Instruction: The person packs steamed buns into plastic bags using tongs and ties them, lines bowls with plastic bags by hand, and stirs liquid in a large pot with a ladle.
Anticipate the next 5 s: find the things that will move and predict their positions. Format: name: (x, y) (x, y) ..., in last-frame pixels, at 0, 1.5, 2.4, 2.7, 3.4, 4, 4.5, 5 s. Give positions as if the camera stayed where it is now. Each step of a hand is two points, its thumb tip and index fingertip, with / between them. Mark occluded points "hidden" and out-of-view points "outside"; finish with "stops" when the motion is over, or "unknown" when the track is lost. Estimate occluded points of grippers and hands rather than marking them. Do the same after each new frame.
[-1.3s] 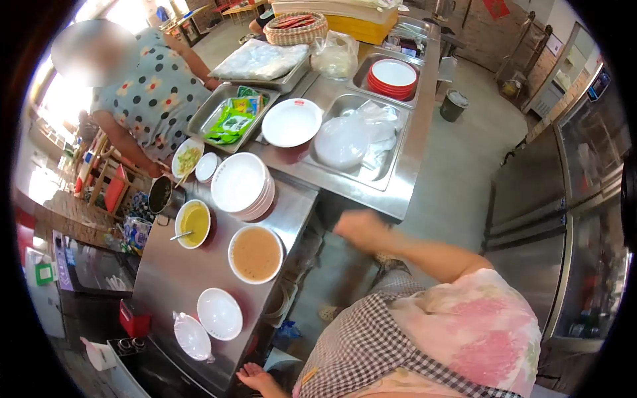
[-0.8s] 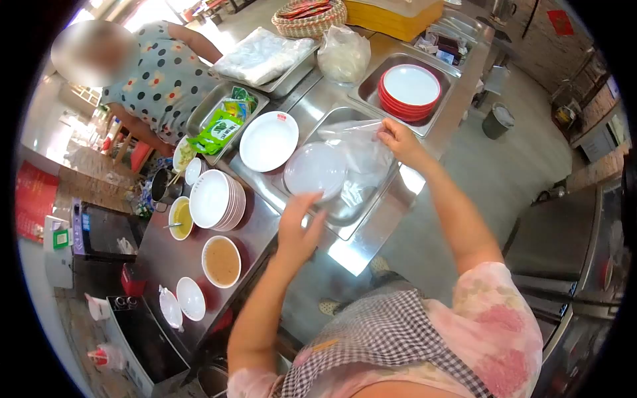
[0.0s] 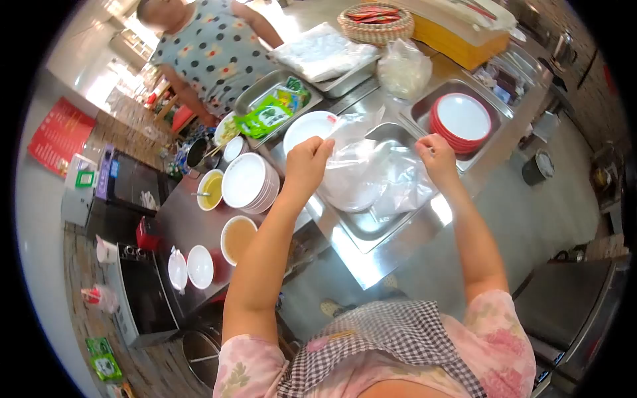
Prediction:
clear plastic bag: (372, 167) (188, 273) (198, 299) (202, 314) (192, 334) (212, 261) (200, 269) (200, 269)
red bowl with white interior: (200, 267) (200, 267) (204, 299) (206, 314) (199, 329) (213, 262) (200, 271) (200, 271)
large steel pot: (203, 357) (203, 357) (203, 357) (203, 357) (203, 357) (203, 357) (221, 355) (219, 357)
left hand: (331, 141)/(324, 155) (182, 295)/(184, 293) (196, 309)/(198, 306) (193, 323)/(201, 315) (187, 346)/(195, 334) (192, 346)/(192, 345) (200, 371)/(196, 373) (199, 371)/(198, 371)
right hand: (415, 149)/(418, 141) (191, 249)/(191, 253) (188, 287)/(186, 286) (193, 303)/(193, 300) (194, 352)/(188, 345) (214, 266)/(214, 261) (197, 329)/(203, 320) (221, 350)/(225, 348)

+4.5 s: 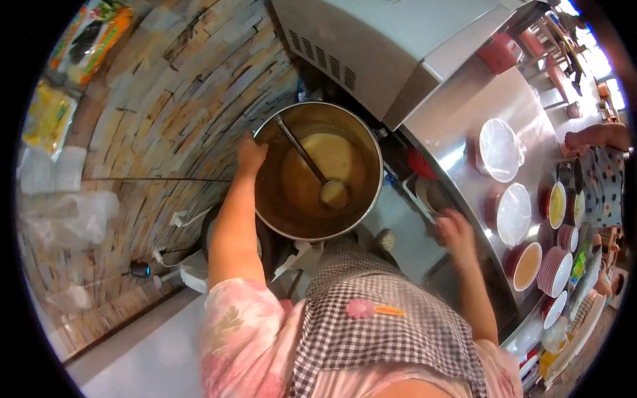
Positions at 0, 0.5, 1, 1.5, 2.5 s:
large steel pot: (316, 171) (318, 176) (329, 189) (346, 192) (356, 201)
long metal ladle: (313, 165) (313, 165) (313, 165) (313, 165) (374, 209)
left hand: (264, 144)/(250, 132) (264, 140)/(258, 135) (274, 159)/(266, 150) (293, 157)/(297, 141) (311, 162)/(316, 148)
right hand: (443, 220)/(444, 212) (365, 211)/(364, 209) (381, 235)/(377, 227) (389, 240)/(400, 239) (417, 246)/(407, 226)

